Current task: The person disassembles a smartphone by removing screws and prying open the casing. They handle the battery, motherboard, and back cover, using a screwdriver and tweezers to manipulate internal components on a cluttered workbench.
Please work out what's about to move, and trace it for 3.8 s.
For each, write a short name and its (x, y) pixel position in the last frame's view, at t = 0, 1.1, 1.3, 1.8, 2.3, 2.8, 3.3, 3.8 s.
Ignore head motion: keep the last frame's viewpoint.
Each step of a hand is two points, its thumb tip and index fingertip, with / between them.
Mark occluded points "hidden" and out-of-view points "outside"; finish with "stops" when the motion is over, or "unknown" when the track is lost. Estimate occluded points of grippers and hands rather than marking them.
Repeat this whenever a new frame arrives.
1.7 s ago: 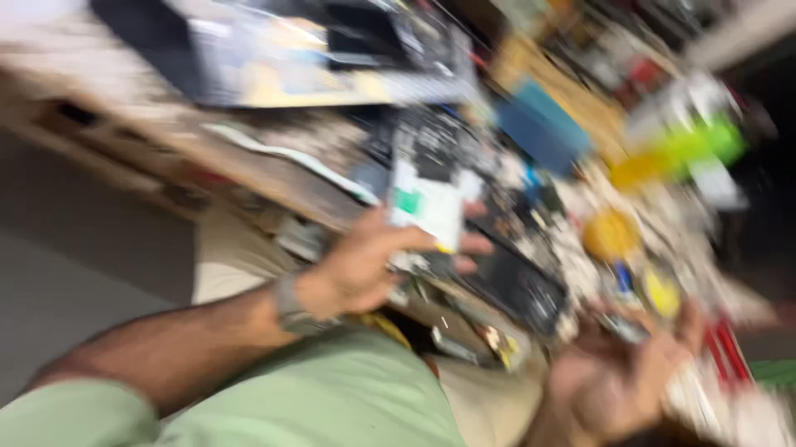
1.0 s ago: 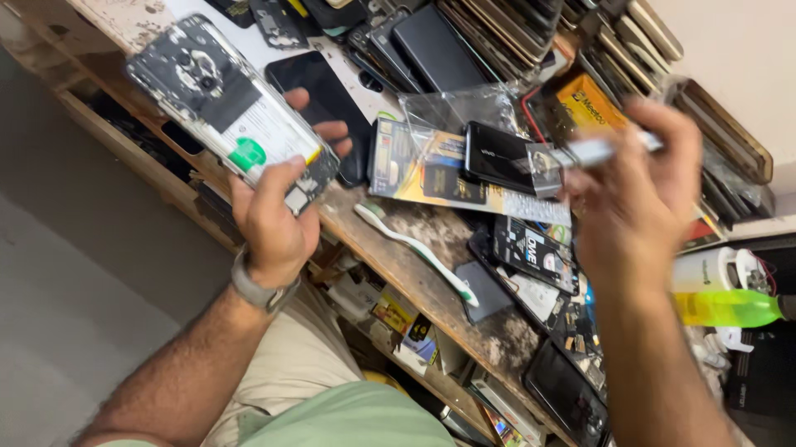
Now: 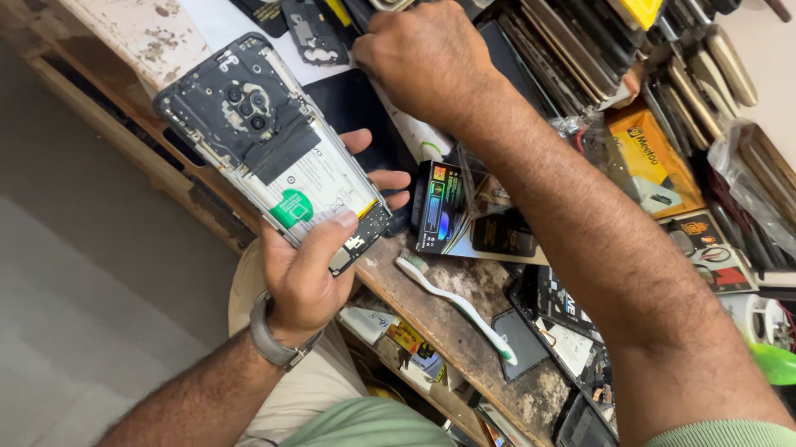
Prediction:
opened smartphone with exposed white battery: (276, 151) (393, 303) (510, 314) (548, 327) (545, 338) (566, 315) (595, 324) (605, 347)
silver precision screwdriver: hidden hidden hidden hidden outside (589, 394) (617, 382) (619, 381)
left hand: (343, 218)/(330, 132) (415, 293)/(419, 272) (476, 368)/(493, 297) (525, 367)/(549, 297) (530, 375)/(546, 307) (553, 348)/(573, 280) (580, 355)/(605, 289) (592, 379)/(609, 309)
right hand: (377, 60)/(377, 55) (587, 407)/(599, 402) (557, 412)/(571, 399) outside outside (581, 385)/(590, 376) (615, 378)/(628, 375) (611, 382)/(615, 363)

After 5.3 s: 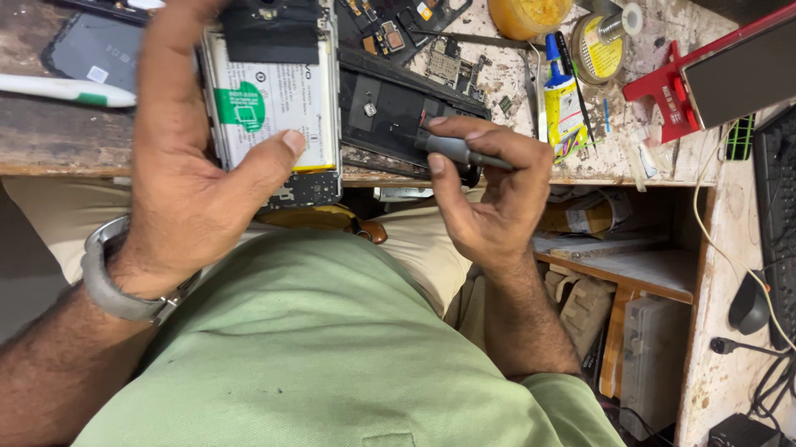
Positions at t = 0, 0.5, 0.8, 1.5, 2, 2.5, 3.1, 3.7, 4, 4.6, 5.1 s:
opened smartphone with exposed white battery: (271, 72) (283, 14) outside outside outside outside outside outside outside outside outside
silver precision screwdriver: (458, 150) (451, 85) (449, 66) (490, 34) (466, 62) (434, 68) (433, 71) (450, 64) (461, 70) hidden hidden
left hand: (295, 128)/outside (320, 91)/(331, 52) (334, 81)/(339, 64) (334, 1)/outside (317, 25)/outside (350, 31)/outside (370, 50)/outside (393, 34)/outside (398, 37)/outside (400, 46)/outside (383, 64)/outside
right hand: (438, 158)/(485, 141) (451, 93)/(505, 75) (447, 74)/(501, 57) (480, 41)/(555, 21) (469, 72)/(531, 51) (434, 88)/(483, 57) (428, 104)/(474, 26) (454, 98)/(471, 39) (458, 88)/(478, 42) (453, 117)/(439, 67) (447, 115)/(442, 57)

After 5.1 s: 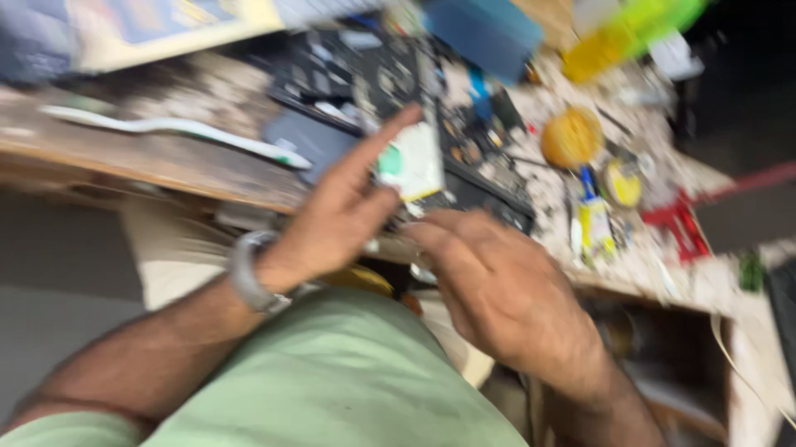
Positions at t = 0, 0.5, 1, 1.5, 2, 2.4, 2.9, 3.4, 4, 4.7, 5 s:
opened smartphone with exposed white battery: (400, 128) (410, 120) (405, 136) (392, 156) (398, 172) (398, 176) (400, 173) (407, 169) (410, 173) (402, 183) (403, 173)
silver precision screwdriver: hidden hidden hidden (434, 268) (530, 256) (511, 254) (494, 248) (483, 244) (486, 243) (478, 235) (509, 255)
left hand: (390, 198)/(410, 116) (402, 178)/(420, 99) (393, 204)/(413, 120) (384, 208)/(401, 134) (400, 211)/(408, 145) (401, 212)/(418, 161) (415, 206)/(424, 191) (423, 215)/(430, 195) (425, 210)/(425, 204) (420, 210)/(425, 198) (409, 195)/(425, 155)
right hand: (426, 251)/(423, 212) (443, 224)/(441, 191) (428, 274)/(409, 227) (445, 277)/(461, 263) (523, 256)/(547, 258) (508, 255)/(529, 257) (495, 257)/(534, 265) (477, 253)/(517, 260) (478, 248)/(517, 258) (475, 240)/(512, 246) (503, 255)/(544, 259)

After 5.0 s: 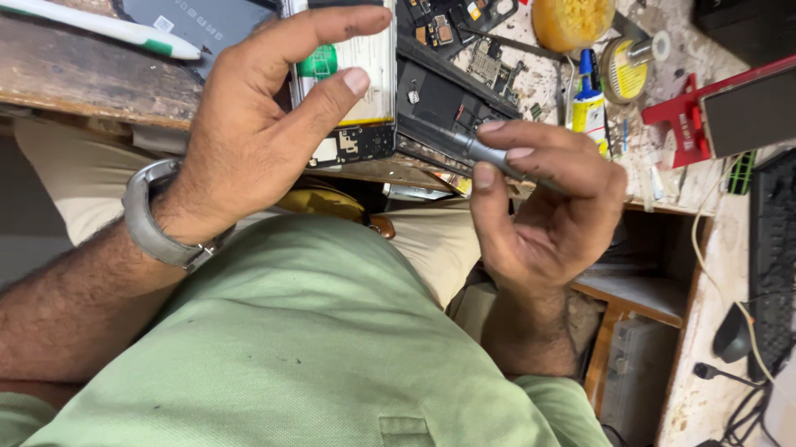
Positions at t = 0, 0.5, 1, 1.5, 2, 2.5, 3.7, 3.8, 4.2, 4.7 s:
opened smartphone with exposed white battery: (348, 47) (356, 41) (355, 42) (354, 29) (352, 28) (353, 28) (360, 17) (358, 17) (354, 17) (347, 7)
silver precision screwdriver: (490, 155) (466, 142) (452, 134) (463, 144) (463, 141) (462, 130) (465, 121) (449, 119) (448, 114) (495, 75)
left hand: (359, 80)/(377, 16) (361, 111)/(382, 2) (361, 118)/outside (364, 110)/outside (360, 116)/outside (363, 109)/outside (363, 106)/outside (364, 107)/outside (361, 107)/outside (347, 109)/outside
right hand: (482, 155)/(533, 157) (466, 151)/(502, 146) (448, 142)/(474, 132) (466, 166)/(503, 154) (461, 157)/(488, 138) (467, 139)/(497, 129) (468, 136)/(485, 94) (462, 141)/(453, 103) (459, 134)/(472, 112) (498, 73)/(517, 65)

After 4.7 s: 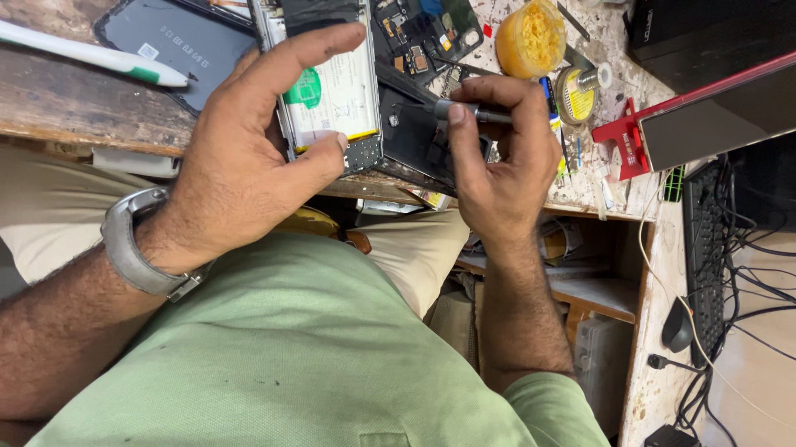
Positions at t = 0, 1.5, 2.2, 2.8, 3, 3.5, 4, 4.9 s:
opened smartphone with exposed white battery: (323, 56) (320, 54) (332, 63) (344, 90) (351, 108) (358, 113) (367, 115) (361, 114)
silver precision screwdriver: (458, 112) (422, 140) (428, 146) (469, 163) (478, 176) (440, 132) (435, 122) (431, 109)
left hand: (324, 145)/(349, 43) (341, 110)/(346, 100) (348, 119)/(356, 109) (326, 77)/outside (335, 85)/(349, 40) (346, 102)/(341, 69) (356, 105)/(352, 69) (352, 100)/(340, 55)
right hand: (460, 109)/(477, 104) (427, 155)/(459, 148) (432, 163)/(461, 157) (471, 176)/(512, 174) (481, 190)/(527, 190) (443, 151)/(479, 153) (438, 142)/(468, 141) (420, 139)/(411, 89)

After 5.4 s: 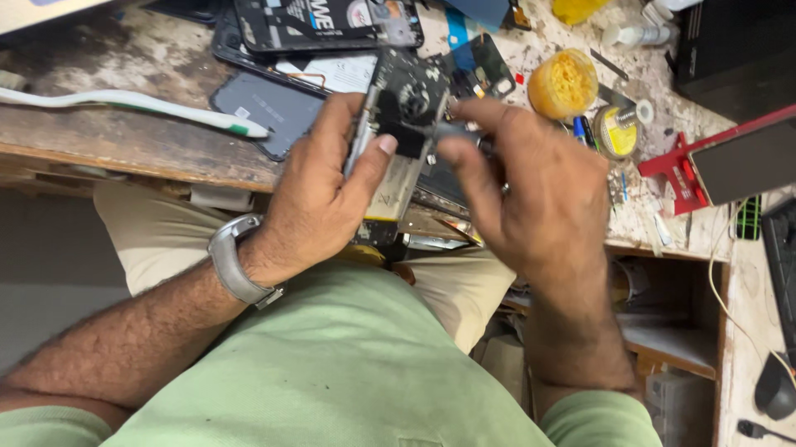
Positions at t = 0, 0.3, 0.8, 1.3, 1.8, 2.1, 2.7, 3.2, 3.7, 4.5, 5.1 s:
opened smartphone with exposed white battery: (398, 149) (392, 147) (382, 143) (370, 131) (372, 135) (368, 132) (366, 131) (365, 133) (361, 131) (354, 140) (323, 139)
silver precision screwdriver: (455, 134) (441, 140) (543, 143) (587, 171) (446, 147) (444, 142) (430, 132) (429, 128) (428, 140) (475, 173) (546, 168)
left hand: (383, 143)/(379, 112) (386, 135)/(378, 105) (376, 134)/(375, 105) (360, 121)/(312, 31) (354, 124)/(311, 25) (357, 120)/(322, 21) (357, 123)/(322, 21) (351, 122)/(320, 28) (351, 124)/(314, 24) (336, 143)/(291, 67) (301, 161)/(308, 145)
right hand: (451, 145)/(469, 98) (429, 156)/(425, 115) (528, 152)/(556, 135) (528, 150)/(555, 114) (431, 156)/(445, 142) (432, 150)/(440, 130) (429, 147)/(441, 132) (435, 151)/(441, 128) (426, 156)/(432, 121) (455, 172)/(465, 159) (530, 164)/(503, 172)

